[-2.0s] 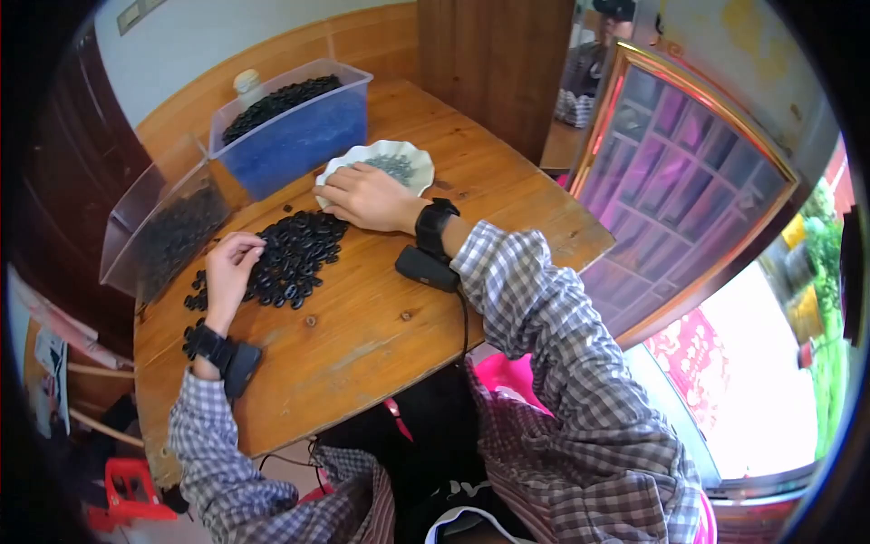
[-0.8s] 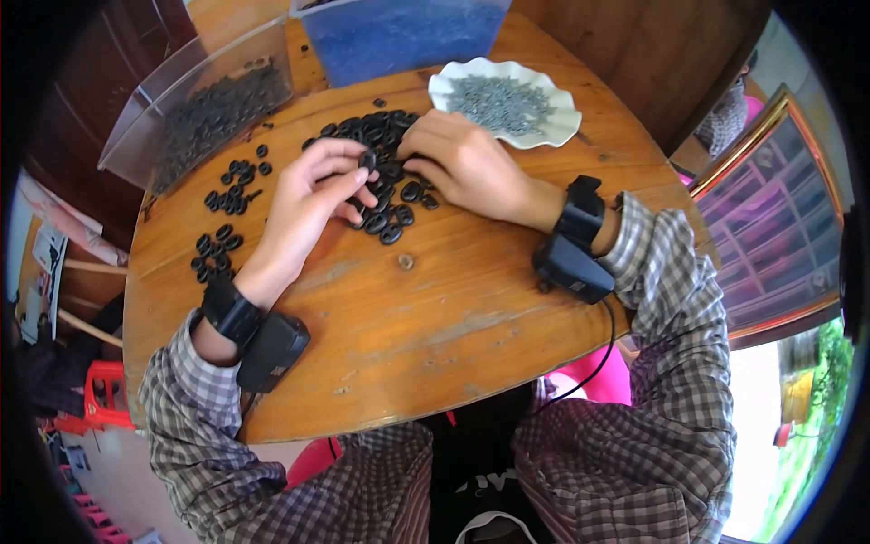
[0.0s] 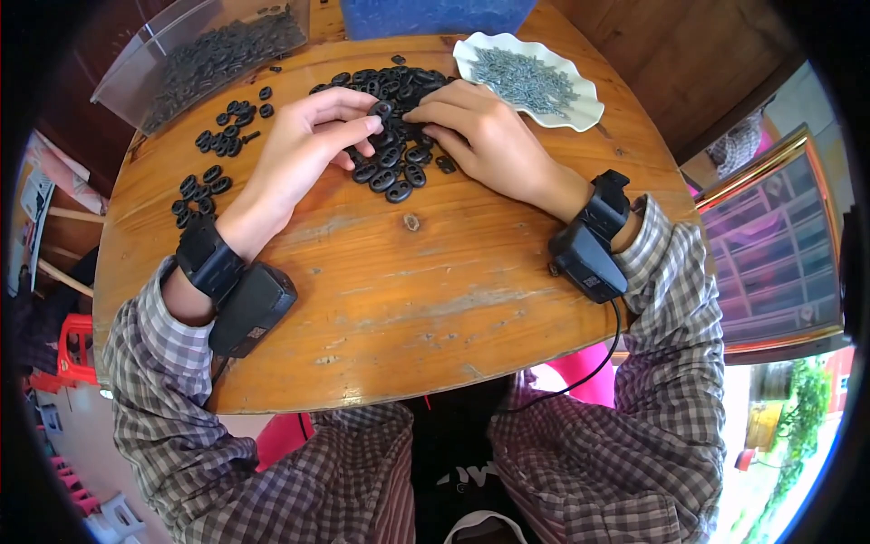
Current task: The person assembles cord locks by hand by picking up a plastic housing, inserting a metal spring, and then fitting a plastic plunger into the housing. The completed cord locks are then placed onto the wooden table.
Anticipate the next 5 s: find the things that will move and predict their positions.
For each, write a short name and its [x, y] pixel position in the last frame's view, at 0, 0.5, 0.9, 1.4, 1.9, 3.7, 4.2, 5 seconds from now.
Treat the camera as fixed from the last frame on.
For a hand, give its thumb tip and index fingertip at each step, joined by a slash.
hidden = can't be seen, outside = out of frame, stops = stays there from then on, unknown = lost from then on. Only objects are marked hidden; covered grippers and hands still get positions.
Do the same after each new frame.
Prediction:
small metal spring: hidden hidden hidden hidden hidden hidden [473, 79] [418, 136]
left hand: [371, 119]/[379, 103] [370, 112]/[379, 105] [383, 120]/[394, 108] [399, 136]/[398, 133] [393, 134]/[381, 144] [396, 134]/[401, 136] [393, 129]/[401, 122] [399, 146]/[407, 133]
right hand: [436, 130]/[420, 116] [441, 116]/[431, 89] [441, 117]/[427, 95] [430, 130]/[424, 111] [530, 85]/[525, 75] [503, 85]/[502, 77] [485, 81]/[480, 68] [437, 135]/[426, 130]

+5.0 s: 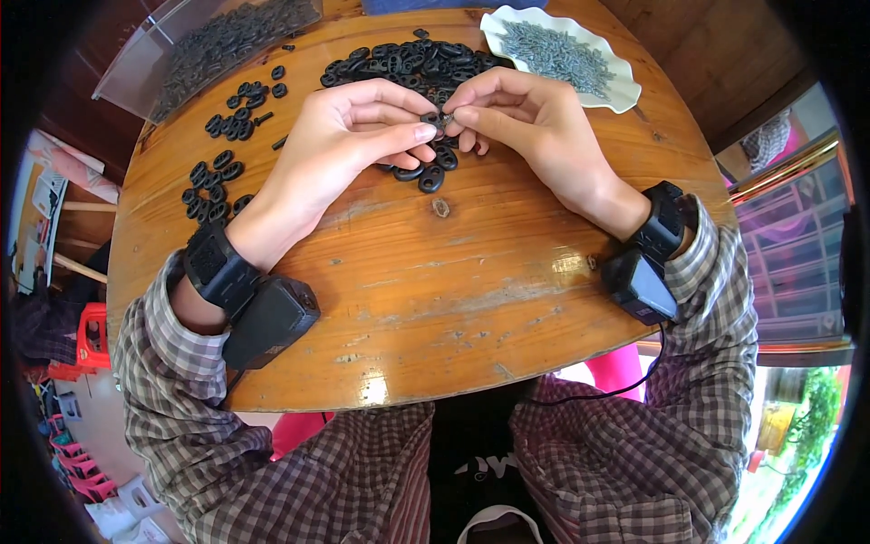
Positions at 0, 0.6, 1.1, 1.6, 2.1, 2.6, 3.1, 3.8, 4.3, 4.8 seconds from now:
small metal spring: [444, 117] [443, 122] [446, 135] [438, 123] [440, 118] [438, 122] [442, 124] hidden hidden [434, 104]
right hand: [465, 116]/[452, 110] [461, 126]/[453, 113] [460, 141]/[454, 126] [477, 107]/[478, 97] [531, 57]/[520, 41] [483, 130]/[449, 125] [472, 135]/[458, 139] [558, 30]/[430, 112] [575, 33]/[420, 114] [589, 26]/[438, 95]

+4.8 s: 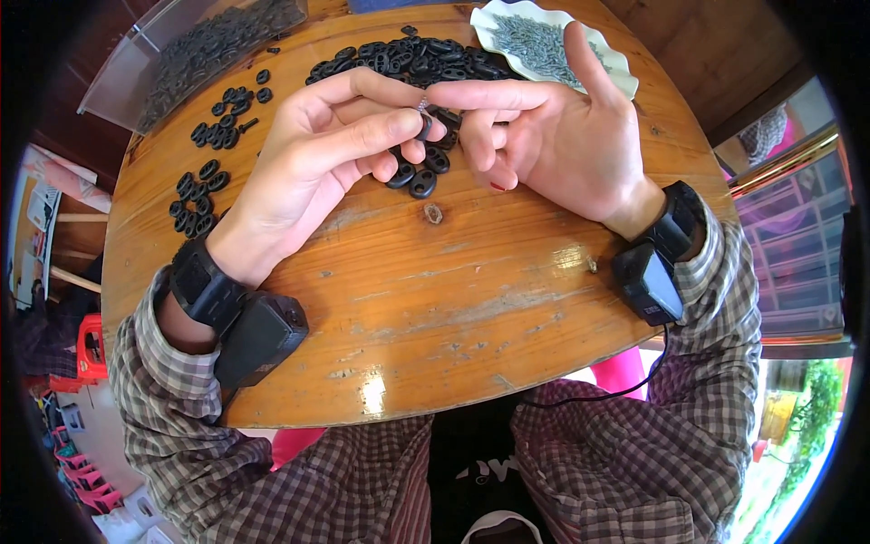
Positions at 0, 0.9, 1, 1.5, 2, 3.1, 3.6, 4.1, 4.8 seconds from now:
black plastic plunger: [424, 125] [438, 158] [439, 164] [417, 171] [409, 120] [390, 84] [393, 86] [431, 132] hidden
small metal spring: [423, 105] [432, 134] [433, 139] [411, 147] [403, 94] [385, 65] [390, 65] [437, 121] hidden
left hand: [399, 123]/[420, 100] [418, 150]/[424, 127] [419, 154]/[425, 131] [405, 161]/[409, 133] [378, 108]/[398, 86] [352, 80]/[384, 63] [356, 84]/[388, 59] [417, 129]/[423, 80] [389, 66]/[437, 68]
right hand: [586, 18]/[427, 95] [558, 32]/[417, 118] [552, 36]/[416, 123] [689, 162]/[397, 141] [598, 24]/[404, 85] outside/[401, 64] [578, 16]/[411, 65] [458, 154]/[442, 124] [492, 89]/[488, 89]

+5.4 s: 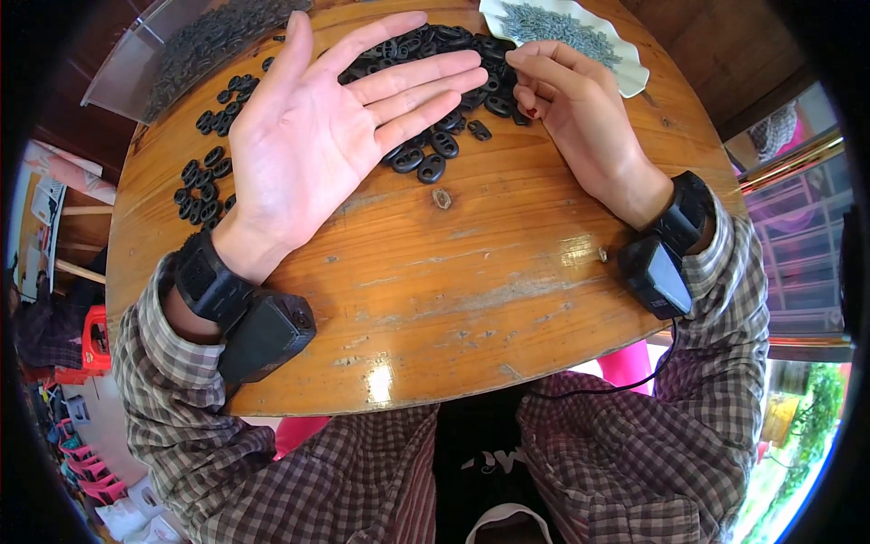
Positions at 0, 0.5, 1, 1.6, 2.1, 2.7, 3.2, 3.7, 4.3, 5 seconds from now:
small metal spring: hidden hidden hidden hidden hidden hidden [465, 118] [472, 100] [478, 80] [466, 103]
right hand: [521, 57]/[516, 60] [519, 58]/[513, 65] [522, 61]/[516, 63] [519, 62]/[514, 67] [516, 63]/[513, 68] [509, 69]/[508, 70] [474, 131]/[471, 114] [495, 88]/[496, 85] [495, 83]/[490, 78] [494, 84]/[498, 82]

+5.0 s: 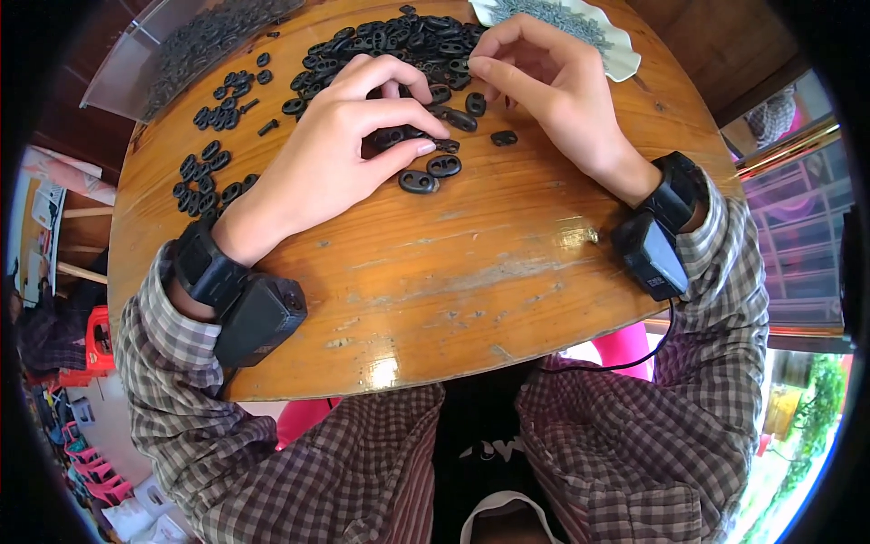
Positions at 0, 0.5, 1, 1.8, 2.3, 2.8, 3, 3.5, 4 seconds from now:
small metal spring: [452, 90] [444, 107] [440, 125] [448, 111] [448, 112] [436, 91] [404, 59] [439, 92] [438, 91]
black plastic plunger: [444, 146] [435, 124] [426, 128] [439, 115] [437, 118] [422, 92] [391, 68] [428, 98] [427, 100]
black oval cord lock housing: [443, 166] [443, 166] [443, 166] [443, 166] [443, 166] [443, 166] [444, 166] [461, 70] [446, 70]
left hand: [418, 144]/[438, 132] [423, 123]/[418, 113] [429, 115]/[435, 109] [431, 124]/[434, 83] [428, 123]/[428, 84] [413, 99]/[411, 75] [389, 75]/[389, 62] [411, 99]/[417, 85] [409, 103]/[411, 88]
right hand: [479, 70]/[483, 68] [462, 111]/[455, 100] [455, 126]/[454, 119] [463, 116]/[462, 119] [469, 112]/[471, 120] [465, 112]/[469, 111] [460, 168]/[455, 141] [472, 84]/[459, 53] [475, 77]/[449, 55]

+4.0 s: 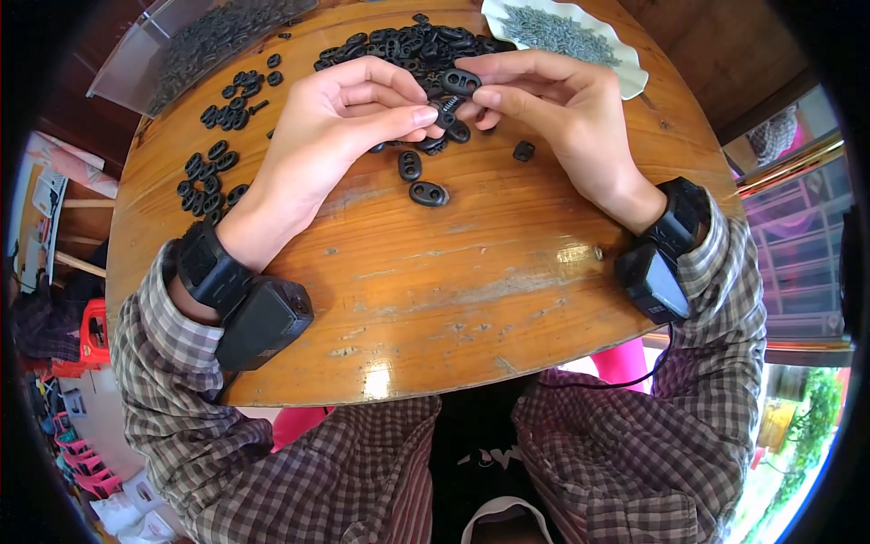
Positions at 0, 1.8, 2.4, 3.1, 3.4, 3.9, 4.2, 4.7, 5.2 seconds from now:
black oval cord lock housing: [461, 83] [259, 191] stops
black oval cord lock: hidden [462, 129] [465, 143] [417, 85] [266, 73] hidden hidden hidden hidden
black plastic plunger: [523, 151] [523, 151] [523, 151] [523, 151] [523, 151] [523, 151] [511, 144] [492, 135] [487, 130]
left hand: [422, 114]/[424, 99] [439, 126]/[439, 103] [448, 138]/[449, 134] [400, 88]/[399, 89] [258, 69]/[255, 64] [388, 91]/[394, 63] [444, 171]/[465, 121] [238, 73]/[249, 54] [229, 69]/[258, 31]
right hand: [490, 91]/[464, 67] [470, 147]/[460, 105] [475, 159]/[476, 129] [487, 107]/[484, 61] [503, 95]/[504, 78] [545, 142]/[535, 118] [523, 150]/[520, 127] [499, 136]/[506, 123] [498, 133]/[503, 119]

